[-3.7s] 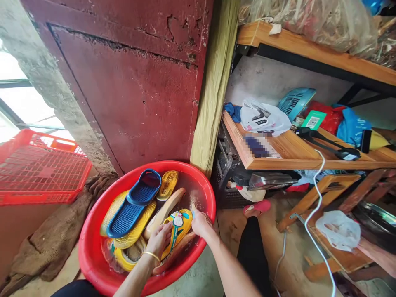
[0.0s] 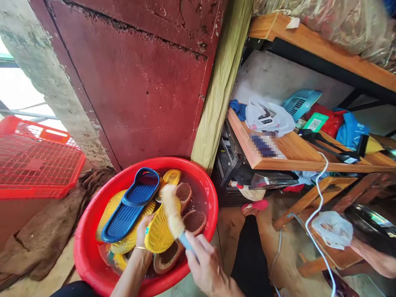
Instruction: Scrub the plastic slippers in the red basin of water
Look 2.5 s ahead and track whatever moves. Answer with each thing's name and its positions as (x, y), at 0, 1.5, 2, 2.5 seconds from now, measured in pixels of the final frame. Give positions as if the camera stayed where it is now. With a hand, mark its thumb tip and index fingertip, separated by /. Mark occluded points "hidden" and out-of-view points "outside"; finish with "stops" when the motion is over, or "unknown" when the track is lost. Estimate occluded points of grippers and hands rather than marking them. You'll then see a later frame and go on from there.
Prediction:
scrub brush with blue handle: (175, 218) (182, 218) (174, 216) (194, 202)
right hand: (189, 251)/(183, 232) (195, 256)/(186, 235) (191, 252)/(182, 235) (205, 223)/(198, 214)

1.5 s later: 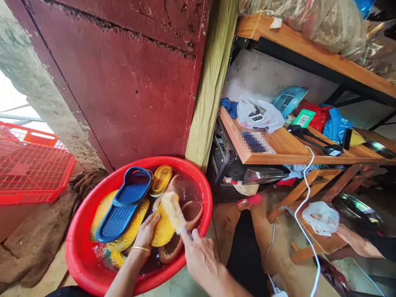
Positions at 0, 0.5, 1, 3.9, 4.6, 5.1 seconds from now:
scrub brush with blue handle: (176, 216) (168, 214) (188, 199) (199, 219) (199, 219) (198, 208)
small yellow cartoon slipper with teal insole: (163, 223) (165, 221) (167, 220) hidden (162, 198) (162, 198)
right hand: (190, 251)/(180, 232) (186, 247)/(176, 232) (199, 219)/(193, 211) unknown

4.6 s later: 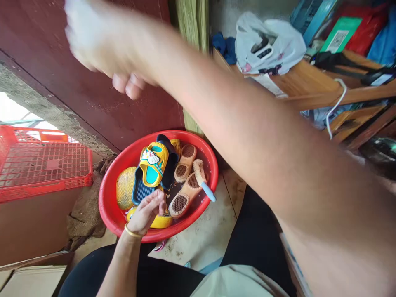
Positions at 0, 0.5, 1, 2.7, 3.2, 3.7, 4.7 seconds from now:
scrub brush with blue handle: (202, 178) (201, 171) (202, 179) (197, 157) (188, 173) (190, 179) (168, 192)
beige flip-flop with brown tread: (186, 196) (186, 196) (191, 187) hidden (178, 186) (174, 183) (166, 176)
left hand: (167, 195)/(164, 201) (157, 190)/(162, 201) (190, 204)/(185, 185) unknown

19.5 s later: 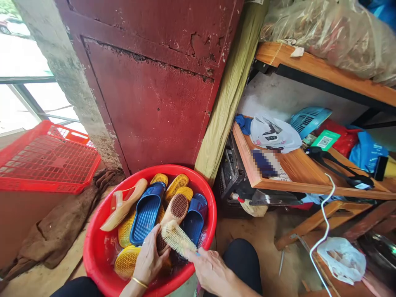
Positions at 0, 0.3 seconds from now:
scrub brush with blue handle: (180, 242) (173, 205)
beige flip-flop with brown tread: (170, 223) (167, 234)
right hand: (200, 264)/(186, 251) (187, 223)/(178, 211)

